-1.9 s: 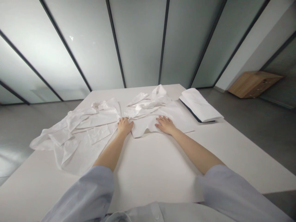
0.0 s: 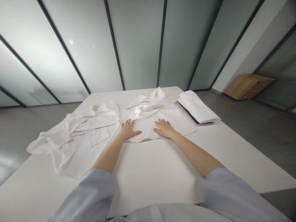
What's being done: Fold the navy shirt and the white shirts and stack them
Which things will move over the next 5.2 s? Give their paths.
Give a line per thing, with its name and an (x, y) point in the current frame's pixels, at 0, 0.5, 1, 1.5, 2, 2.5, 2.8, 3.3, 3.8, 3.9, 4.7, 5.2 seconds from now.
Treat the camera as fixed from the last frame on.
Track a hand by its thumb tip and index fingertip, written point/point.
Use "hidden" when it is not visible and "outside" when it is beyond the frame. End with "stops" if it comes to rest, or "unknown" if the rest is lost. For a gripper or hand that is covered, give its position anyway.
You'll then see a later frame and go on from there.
white long-sleeved shirt: (150, 118) (149, 122) (148, 125) (149, 128) (149, 134) (148, 134) (149, 134) (149, 148) (148, 143) (147, 138) (149, 136) (150, 135)
left hand: (141, 132)/(134, 121) (135, 127)/(129, 125) (138, 136)/(131, 120) (139, 129)/(134, 123) (139, 118)/(140, 120) (101, 110)/(95, 105) (138, 121)/(135, 116) (138, 127)/(133, 119) (137, 109)/(135, 106) (133, 103)/(131, 98) (140, 116)/(134, 112) (142, 122)/(137, 117)
right hand: (154, 129)/(155, 122) (156, 128)/(157, 121) (156, 127)/(158, 124) (158, 125)/(160, 120) (155, 123)/(153, 124) (191, 103)/(191, 99) (158, 120)/(159, 115) (157, 119)/(160, 117) (150, 103)/(149, 105) (152, 97)/(151, 96) (153, 115)/(156, 111) (154, 117)/(155, 114)

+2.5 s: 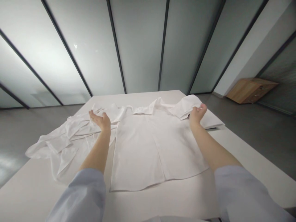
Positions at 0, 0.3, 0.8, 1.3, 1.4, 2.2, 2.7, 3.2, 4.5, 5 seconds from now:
white long-sleeved shirt: (150, 139) (150, 139) (151, 153) (150, 148) (149, 143) (151, 141) (151, 140) (152, 139) (152, 137) (150, 136)
left hand: (102, 113)/(96, 109) (139, 125)/(136, 120) (139, 131)/(135, 123) (139, 113)/(136, 109) (135, 107)/(132, 101) (142, 120)/(136, 116) (144, 126)/(139, 121) (146, 124)/(139, 119) (142, 124)/(140, 122) (148, 122)/(149, 122)
right hand: (194, 108)/(194, 103) (160, 124)/(161, 119) (159, 123)/(162, 121) (151, 107)/(150, 108) (154, 101)/(153, 99) (154, 119)/(157, 114) (156, 121)/(156, 118) (159, 123)/(161, 118) (176, 109)/(175, 110) (148, 132)/(149, 133)

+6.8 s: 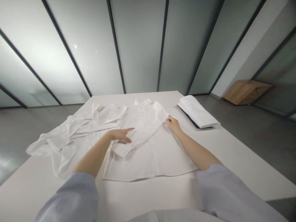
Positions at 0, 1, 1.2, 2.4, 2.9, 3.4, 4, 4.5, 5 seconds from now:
left hand: (130, 141)/(135, 129) (141, 128)/(138, 122) (140, 130)/(139, 124) (137, 130)/(137, 128) (138, 131)/(136, 125) (133, 128)/(133, 126) (128, 125)/(128, 123) (103, 118)/(101, 116) (98, 113)/(94, 112)
right hand: (167, 120)/(166, 122) (162, 124)/(160, 123) (163, 120)/(163, 121) (157, 112)/(158, 110) (153, 118)/(153, 114) (157, 126)/(156, 122) stops

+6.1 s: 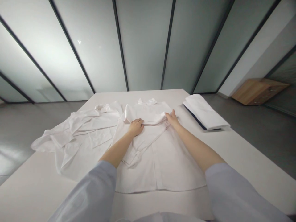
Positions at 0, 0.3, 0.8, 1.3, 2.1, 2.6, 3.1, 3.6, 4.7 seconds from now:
white long-sleeved shirt: (152, 137) (151, 137) (151, 137) (152, 137) (151, 137) (151, 137) (151, 137) (152, 143) (152, 157)
left hand: (142, 125)/(144, 122) (142, 125)/(144, 122) (142, 127)/(143, 120) (135, 125)/(138, 120) (122, 119)/(122, 116) (123, 118)/(125, 116) (138, 124)/(135, 119) (140, 126)/(136, 121) (140, 119)/(136, 119)
right hand: (164, 114)/(168, 109) (164, 114)/(165, 112) (177, 121)/(176, 120) (182, 130)/(182, 129) (179, 131)/(178, 127) (171, 131)/(170, 127) (158, 128)/(158, 122) (159, 129)/(160, 125) (158, 120)/(159, 119)

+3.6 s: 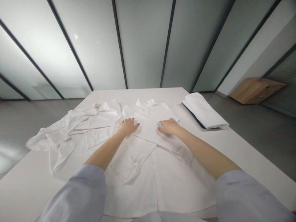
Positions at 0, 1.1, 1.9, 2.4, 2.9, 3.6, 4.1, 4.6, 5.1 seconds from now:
white long-sleeved shirt: (150, 142) (151, 155) (150, 150) (149, 151) (149, 151) (150, 152) (148, 147) (150, 135) (148, 123)
left hand: (139, 124)/(135, 120) (138, 117)/(134, 117) (137, 113)/(137, 111) (134, 107)/(135, 110) (138, 113)/(136, 108) (141, 121)/(137, 114) (148, 128)/(142, 121) (147, 118)/(144, 116) (145, 126)/(140, 121)
right hand: (157, 128)/(158, 124) (157, 118)/(158, 118) (155, 113)/(155, 113) (159, 107)/(157, 110) (154, 112)/(155, 108) (153, 115)/(155, 111) (154, 115)/(154, 112) (150, 129)/(153, 122) (151, 118)/(153, 113)

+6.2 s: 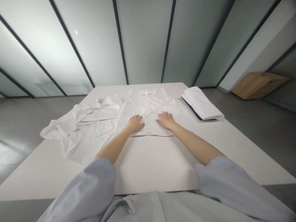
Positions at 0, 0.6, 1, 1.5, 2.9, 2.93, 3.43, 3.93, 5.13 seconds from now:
white long-sleeved shirt: (150, 112) (151, 112) (151, 112) (151, 112) (150, 112) (150, 112) (151, 111) (157, 118) (151, 116)
left hand: (143, 123)/(142, 117) (148, 133)/(147, 127) (148, 131)/(149, 132) (151, 137)/(150, 131) (133, 134)/(138, 128) (130, 134)/(136, 128) (121, 129)/(124, 130) (117, 114)/(115, 116) (151, 108)/(148, 105)
right hand: (157, 120)/(158, 115) (160, 123)/(160, 123) (155, 129)/(155, 128) (152, 133)/(154, 132) (174, 132)/(166, 129) (176, 132)/(168, 129) (185, 127)/(180, 128) (199, 105)/(196, 106) (153, 107)/(153, 104)

